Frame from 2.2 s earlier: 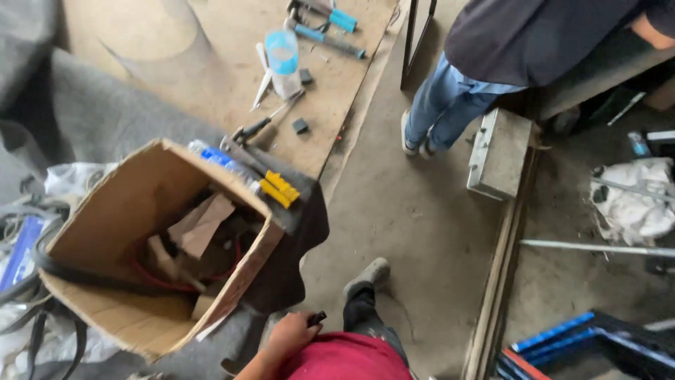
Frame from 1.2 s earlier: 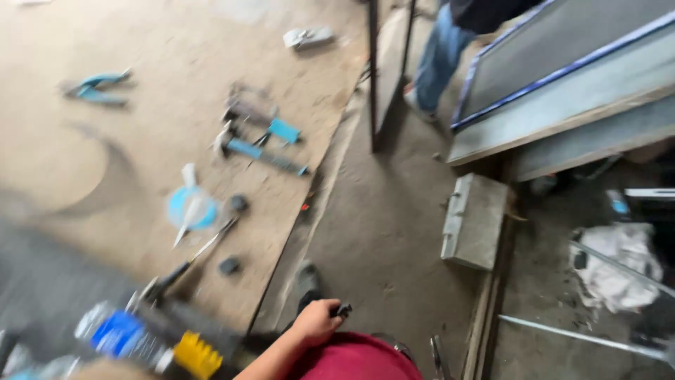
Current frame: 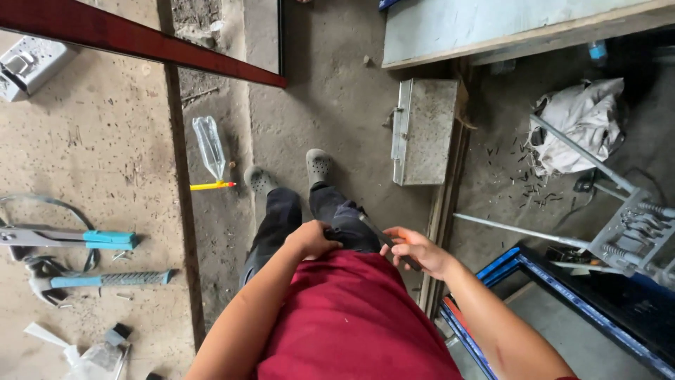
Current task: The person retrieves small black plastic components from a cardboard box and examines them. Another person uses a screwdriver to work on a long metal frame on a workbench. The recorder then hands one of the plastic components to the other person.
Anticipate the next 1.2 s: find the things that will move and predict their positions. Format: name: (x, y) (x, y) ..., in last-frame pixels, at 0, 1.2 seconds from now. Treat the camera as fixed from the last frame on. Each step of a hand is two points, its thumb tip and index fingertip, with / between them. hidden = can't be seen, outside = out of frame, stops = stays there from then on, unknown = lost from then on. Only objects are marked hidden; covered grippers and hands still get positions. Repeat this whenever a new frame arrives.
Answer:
smartphone with patterned case: (388, 241) (339, 203)
long black plastic latch: (332, 233) (233, 223)
left hand: (339, 243)/(332, 237) (236, 236)/(232, 227)
right hand: (395, 249)/(383, 236) (338, 195)/(334, 209)

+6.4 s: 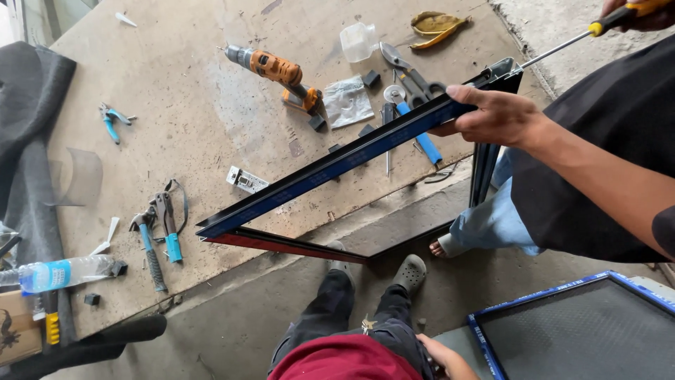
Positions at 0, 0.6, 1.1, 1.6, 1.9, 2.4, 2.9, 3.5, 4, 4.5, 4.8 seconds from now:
smartphone with patterned case: (435, 365) (436, 369) (437, 366) (444, 365) (431, 367) (428, 362) (435, 363) (412, 378) outside outside outside
right hand: (418, 334)/(419, 355) (418, 335)/(415, 353) (418, 339)/(427, 363) (419, 336)/(426, 361) (408, 330)/(414, 352) (412, 333)/(412, 342) (424, 338)/(413, 352) (385, 356)/(383, 374) (329, 359)/(332, 376) (308, 363)/(315, 357) outside/(310, 378)

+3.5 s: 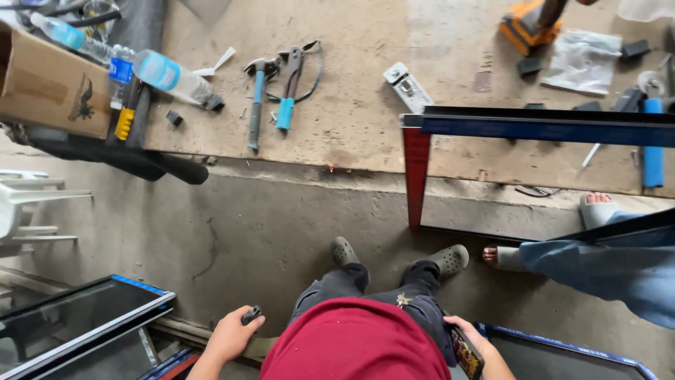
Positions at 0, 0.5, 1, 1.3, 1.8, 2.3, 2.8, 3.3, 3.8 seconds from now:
smartphone with patterned case: (465, 351) (398, 329) (380, 311) (371, 326) (369, 315) (354, 258) hidden hidden hidden
long black plastic latch: (250, 315) (184, 332) (171, 347) (168, 334) (175, 301) (182, 283) (100, 164) (26, 86) (115, 123)
left hand: (263, 318)/(258, 320) (193, 330)/(195, 337) (183, 344)/(186, 346) (182, 335)/(180, 337) (184, 301)/(186, 306) (190, 282)/(193, 286) (97, 167)/(118, 154) (16, 87)/(42, 76) (86, 126)/(105, 107)
right hand: (445, 319)/(434, 332) (385, 292)/(378, 307) (364, 284)/(366, 282) (357, 304)/(360, 297) (363, 285)/(358, 301) (344, 233)/(342, 250) (334, 203)/(328, 215) (213, 162)/(232, 153) (130, 129)/(137, 125)

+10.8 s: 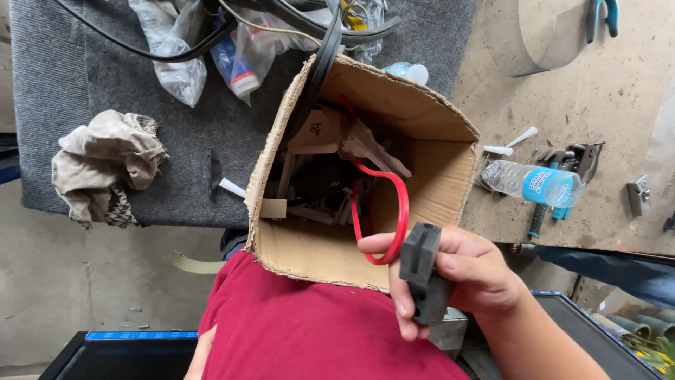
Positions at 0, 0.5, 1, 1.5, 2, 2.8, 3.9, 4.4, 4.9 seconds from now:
dark slotted plastic block: (424, 264) (431, 281) (483, 237) (519, 311) (484, 356) (474, 312) hidden hidden hidden
red cable: (402, 211) (405, 220) (495, 177) (560, 242) (540, 275) (538, 238) hidden hidden (555, 210)
folded white paper: (371, 148) (371, 148) (371, 148) (371, 148) (371, 148) (371, 148) (378, 143) (332, 244) (377, 200)
right hand: (439, 265)/(366, 246) (447, 277)/(367, 258) (512, 255)/(466, 230) (586, 340)/(542, 302) (573, 369)/(520, 334) (549, 333)/(498, 300) unknown

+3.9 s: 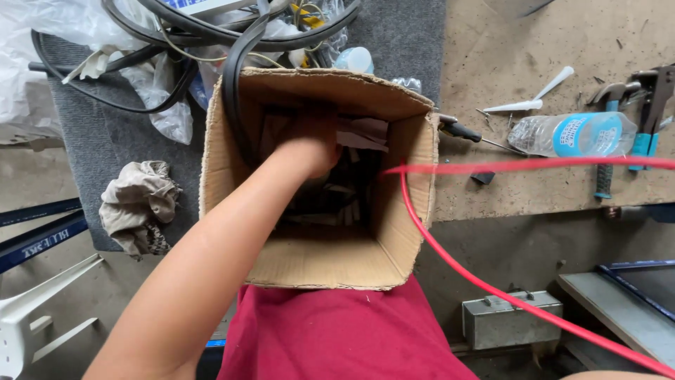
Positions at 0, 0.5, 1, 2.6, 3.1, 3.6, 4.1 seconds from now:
dark slotted plastic block: (483, 176) (483, 176) (483, 176) hidden (513, 187) (653, 324) outside
red cable: hidden hidden (585, 167) (514, 153) stops
folded white paper: (359, 133) (337, 243) (346, 194) hidden hidden hidden hidden
small carton marked 180: (276, 133) (276, 133) (276, 133) (276, 133) (298, 165) (317, 194) (305, 194)
left hand: (339, 149)/(327, 139) (309, 229)/(302, 238) (300, 218)/(286, 219) unknown

